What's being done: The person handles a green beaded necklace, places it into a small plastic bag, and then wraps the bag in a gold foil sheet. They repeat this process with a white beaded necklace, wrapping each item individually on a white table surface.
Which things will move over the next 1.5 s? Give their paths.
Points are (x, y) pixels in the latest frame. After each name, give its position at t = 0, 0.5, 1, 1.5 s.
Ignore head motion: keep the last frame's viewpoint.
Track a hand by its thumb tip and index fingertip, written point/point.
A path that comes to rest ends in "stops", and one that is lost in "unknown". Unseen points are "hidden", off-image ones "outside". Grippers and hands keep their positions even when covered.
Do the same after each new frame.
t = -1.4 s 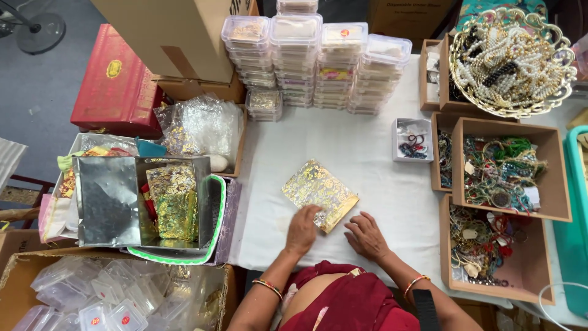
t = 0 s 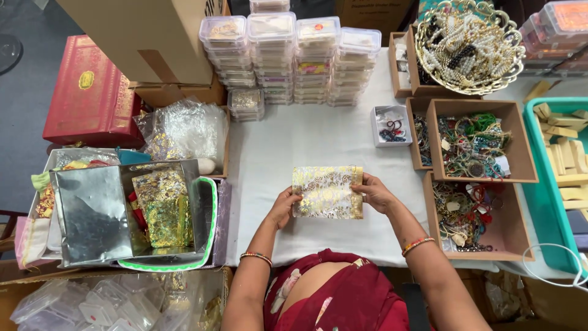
gold foil patterned pouch: (327, 192) (321, 205) (328, 208) (330, 207)
left hand: (301, 196)/(305, 189) (290, 202)/(293, 200) (304, 204)/(308, 202) (306, 207)/(313, 189)
right hand: (351, 186)/(348, 178) (349, 204)/(343, 205) (357, 212)/(346, 210) (346, 210)/(354, 200)

